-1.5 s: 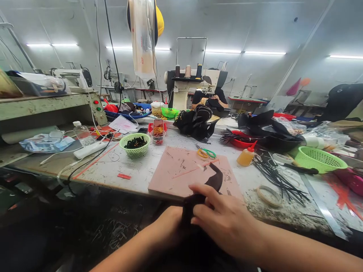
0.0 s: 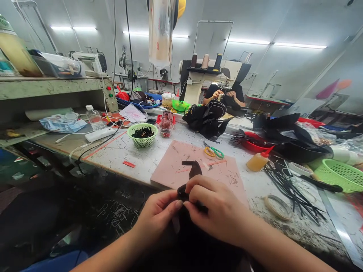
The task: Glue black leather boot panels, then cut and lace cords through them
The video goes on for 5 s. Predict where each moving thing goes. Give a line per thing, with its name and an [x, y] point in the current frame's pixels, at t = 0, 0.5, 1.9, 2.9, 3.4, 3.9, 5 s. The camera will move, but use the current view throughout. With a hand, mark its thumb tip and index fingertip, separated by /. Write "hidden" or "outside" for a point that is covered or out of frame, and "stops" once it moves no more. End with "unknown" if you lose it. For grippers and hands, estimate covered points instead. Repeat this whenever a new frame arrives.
black leather boot panel: [190, 215] [187, 216] [186, 213] [184, 209] [188, 208] [176, 207] [175, 201]
left hand: [183, 202]/[191, 197] [183, 199]/[187, 186] [183, 188]/[183, 185] [176, 188]/[178, 179] [177, 185]/[179, 177] [168, 193]/[177, 187] [174, 185]/[171, 190]
right hand: [191, 199]/[193, 208] [184, 202]/[191, 209] [190, 188]/[194, 195] [189, 190]/[195, 193] [188, 185]/[194, 188] [178, 190]/[179, 186] [178, 180]/[178, 178]

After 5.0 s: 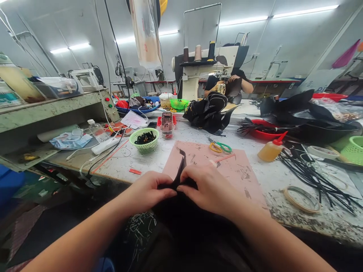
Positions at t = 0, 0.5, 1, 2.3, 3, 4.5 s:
black leather boot panel: [180, 210] [182, 208] [183, 209] [186, 205] [181, 197] [197, 207]
left hand: [177, 193]/[175, 198] [177, 195]/[176, 196] [179, 195]/[182, 194] [184, 192]/[187, 188] [184, 178]/[177, 188] [188, 197]/[190, 194]
right hand: [181, 187]/[181, 185] [184, 187]/[186, 186] [184, 185]/[187, 184] [188, 182]/[193, 183] [182, 207]/[185, 213] [198, 179]/[196, 180]

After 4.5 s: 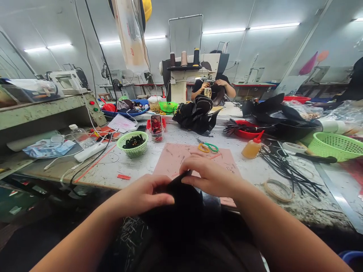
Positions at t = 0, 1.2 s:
left hand: [174, 199]/[177, 196] [184, 188]/[171, 191]

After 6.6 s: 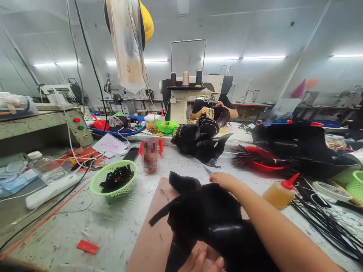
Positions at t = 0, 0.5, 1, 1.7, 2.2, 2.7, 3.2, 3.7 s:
black leather boot panel: hidden [188, 220] [197, 230] [192, 228] [182, 227] [182, 224] stops
scissors with green and orange handles: [216, 176] [229, 175] stops
right hand: [213, 183]/[211, 182] [232, 262]/[217, 229] unknown

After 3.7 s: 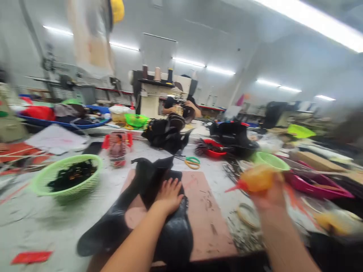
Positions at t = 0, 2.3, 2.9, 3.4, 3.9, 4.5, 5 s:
black leather boot panel: [150, 208] [151, 207] [154, 207] [154, 208] [152, 208] [154, 199] [154, 198]
yellow glue bottle with red nozzle: hidden [227, 173] [229, 172] [231, 172] [223, 169] [205, 162] [205, 163]

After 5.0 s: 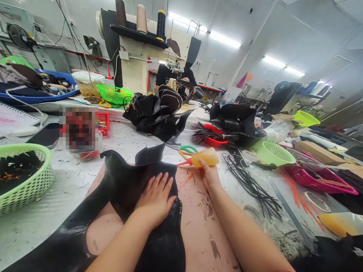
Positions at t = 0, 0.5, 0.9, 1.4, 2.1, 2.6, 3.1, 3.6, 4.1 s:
yellow glue bottle with red nozzle: [204, 159] [203, 158] [203, 158] [204, 161] [205, 165] [208, 172] [212, 179] [214, 185] [217, 193]
left hand: [172, 196]/[172, 180] [172, 196]/[172, 180] [172, 196]/[172, 180] [173, 196]/[171, 179] [174, 196]/[171, 179] [174, 199]/[172, 179] [175, 207]/[172, 178] stops
right hand: [200, 159]/[202, 157] [200, 158]/[202, 158] [200, 158]/[201, 157] [200, 160]/[201, 157] [200, 165]/[203, 162] [204, 172]/[206, 170] [207, 181]/[209, 177] [209, 188]/[210, 184] [211, 198]/[212, 193]

